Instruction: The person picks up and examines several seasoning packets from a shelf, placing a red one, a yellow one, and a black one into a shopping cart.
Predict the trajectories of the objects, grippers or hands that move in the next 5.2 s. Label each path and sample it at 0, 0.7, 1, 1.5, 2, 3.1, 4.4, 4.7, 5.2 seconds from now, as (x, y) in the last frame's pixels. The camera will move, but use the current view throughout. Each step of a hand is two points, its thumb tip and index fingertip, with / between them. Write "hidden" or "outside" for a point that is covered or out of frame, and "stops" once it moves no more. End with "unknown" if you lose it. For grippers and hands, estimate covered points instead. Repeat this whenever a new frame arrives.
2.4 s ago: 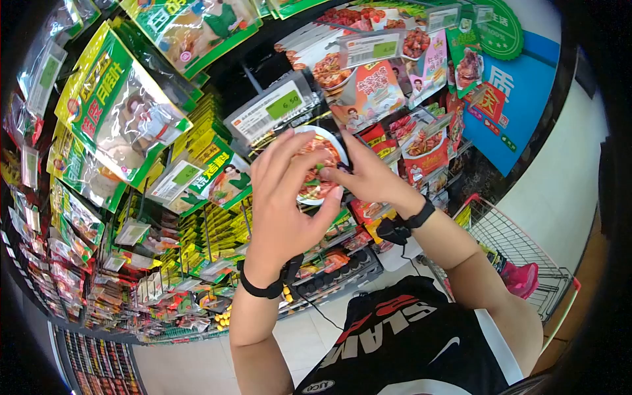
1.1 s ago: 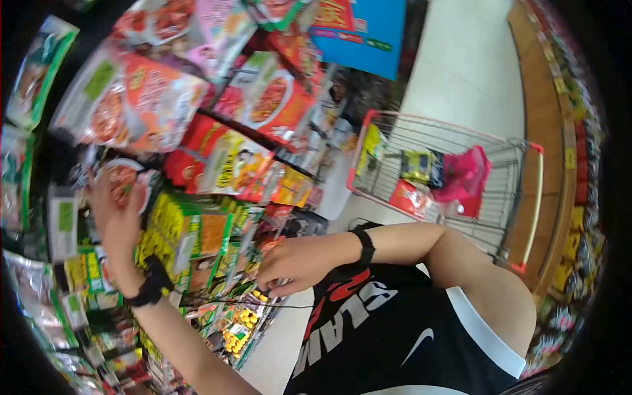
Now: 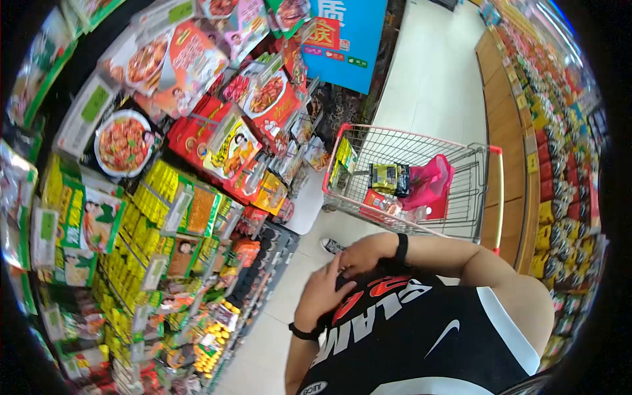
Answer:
green and yellow seasoning packet: hidden hidden hidden (340, 172) (344, 172) (228, 308) (124, 272) (106, 254) (95, 235)
left hand: (353, 283)/(339, 252) (324, 234)/(310, 222) (328, 222)/(316, 211) (326, 211)/(315, 200) (322, 235)/(313, 219) (252, 324)/(243, 311) (248, 350)/(242, 350) (258, 349)/(252, 348) (260, 344)/(253, 341)
right hand: (347, 279)/(340, 272) (341, 183)/(342, 188) (331, 175)/(339, 177) (331, 175)/(338, 178) (346, 168)/(348, 172) (228, 286)/(237, 281) (152, 273)/(144, 251) (128, 253)/(123, 236) (120, 241)/(116, 221)

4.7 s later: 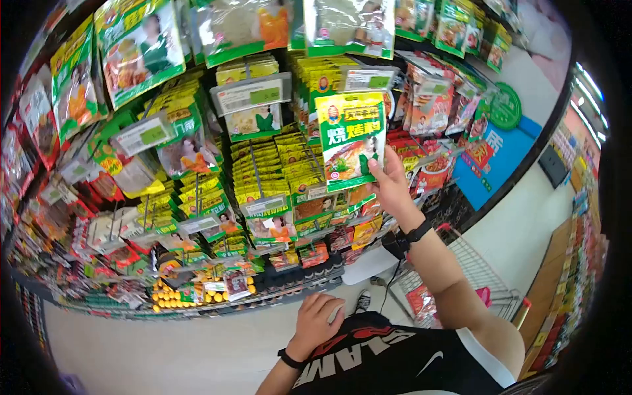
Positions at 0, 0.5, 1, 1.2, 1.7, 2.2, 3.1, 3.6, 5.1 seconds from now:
green and yellow seasoning packet: (353, 140) (351, 124) (353, 119) (350, 117) (334, 116) (331, 107) stops
left hand: (342, 308)/(342, 303) (324, 313)/(322, 306) (317, 293)/(315, 288) (316, 293)/(315, 288) (310, 293)/(308, 289) (338, 293)/(336, 287) (412, 289)/(421, 277) (418, 292)/(415, 279) (382, 299)/(367, 261)
right hand: (371, 157)/(369, 147) (367, 147)/(371, 136) (374, 140)/(378, 126) (371, 137)/(374, 128) (353, 122)/(353, 121) (369, 154)/(373, 130) (432, 250)/(429, 251) (409, 257)/(410, 255) (430, 266)/(436, 266)

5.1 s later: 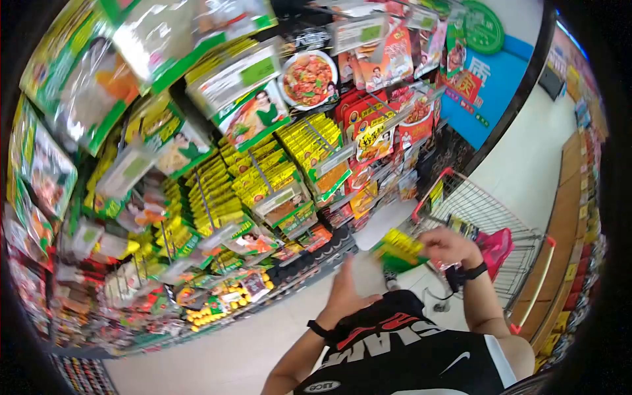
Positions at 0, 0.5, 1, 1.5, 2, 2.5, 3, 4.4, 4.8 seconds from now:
green and yellow seasoning packet: (399, 252) (319, 273) (327, 275) (374, 216) (303, 198) (283, 139) (287, 119) (293, 132) (279, 135)
left hand: (378, 291)/(353, 254) (314, 298)/(308, 291) (339, 313)/(339, 313) (343, 317)/(341, 312) (323, 320)/(320, 318) (307, 304)/(305, 302) (298, 282)/(297, 280) (279, 286)/(278, 283) (274, 283)/(273, 278)
right hand: (423, 253)/(431, 251) (337, 261)/(332, 258) (339, 303)/(330, 284) (381, 238)/(380, 226) (329, 214)/(323, 200) (304, 150)/(303, 141) (310, 137)/(311, 118) (312, 144)/(315, 128) (301, 140)/(308, 121)

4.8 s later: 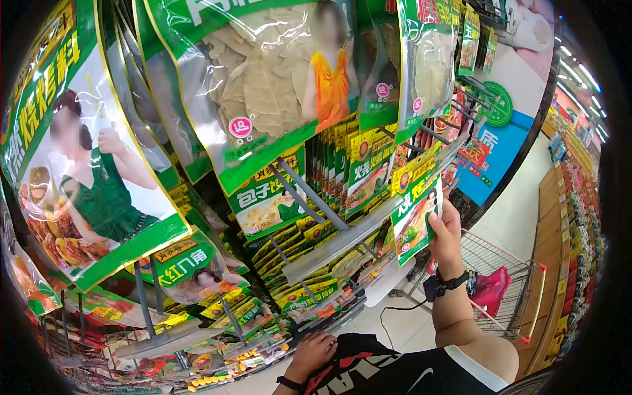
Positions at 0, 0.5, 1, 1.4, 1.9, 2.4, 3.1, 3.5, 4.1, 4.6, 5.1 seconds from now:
green and yellow seasoning packet: (417, 205) (413, 197) (386, 184) (373, 174) stops
left hand: (336, 345)/(334, 340) (334, 349)/(334, 341) (334, 359)/(338, 347) (326, 381)/(333, 366) outside outside (443, 394)/(440, 389) (470, 371)/(469, 365) (447, 275)/(441, 268) (446, 264)/(437, 263) (452, 268)/(446, 271)
right hand: (431, 211)/(424, 193) (429, 210)/(425, 190) (405, 196)/(400, 186) (390, 207)/(404, 192) (423, 332)/(435, 316) (445, 393)/(451, 381) (503, 356)/(503, 346) (515, 347)/(514, 350) (518, 325)/(518, 329) (511, 302)/(512, 305) (508, 277)/(509, 279)

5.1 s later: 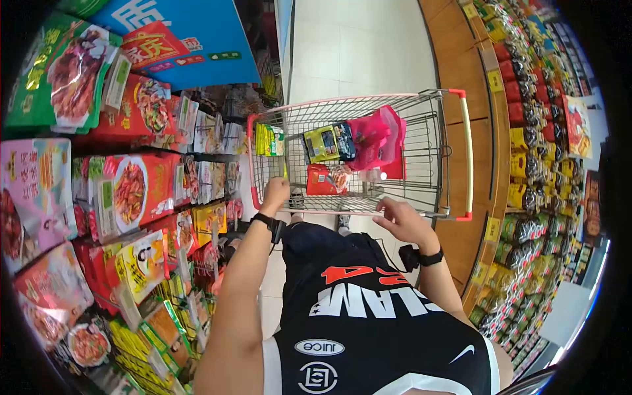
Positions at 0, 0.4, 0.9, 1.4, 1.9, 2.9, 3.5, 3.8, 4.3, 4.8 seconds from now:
green and yellow seasoning packet: (284, 176) (397, 198) (388, 211) (292, 332) (250, 377) (138, 391) outside outside (123, 393) (121, 391)
left hand: (288, 182)/(286, 185) (391, 213)/(397, 203) (379, 243)/(368, 233) (323, 337)/(320, 342) (289, 381)/(281, 383) outside unknown
right hand: (376, 220)/(382, 212) (391, 209)/(397, 175) (395, 210)/(386, 203) (323, 329)/(305, 315) (268, 379)/(263, 372) outside/(148, 390) outside outside outside/(119, 387) outside/(136, 387)

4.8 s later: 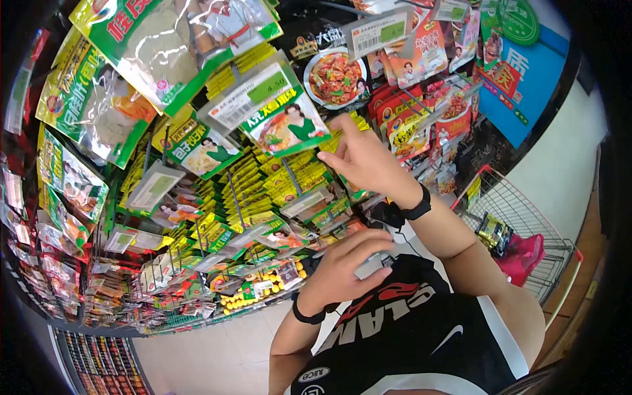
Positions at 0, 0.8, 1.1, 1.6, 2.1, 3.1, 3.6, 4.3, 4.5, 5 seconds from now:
red and pink seasoning pouch: (474, 253) (474, 253) (474, 253) (474, 253) (472, 254) (479, 246) (450, 279) (360, 313) (359, 310) (376, 302)
left hand: (387, 269)/(392, 248) (315, 370)/(393, 344) (383, 365)/(445, 322) (476, 236)/(474, 234) (488, 211)/(487, 211) (476, 254)/(473, 250) (390, 277)/(423, 268) (360, 328)/(353, 319) (363, 333)/(360, 325) (371, 317)/(372, 310)
right hand: (324, 155)/(337, 131) (422, 289)/(425, 287) (428, 282)/(432, 277) (474, 238)/(475, 232) (488, 260)/(487, 259) (483, 243)/(481, 247) (475, 280)/(466, 269) (392, 326)/(383, 315) (377, 325)/(370, 311) (390, 319)/(384, 299)

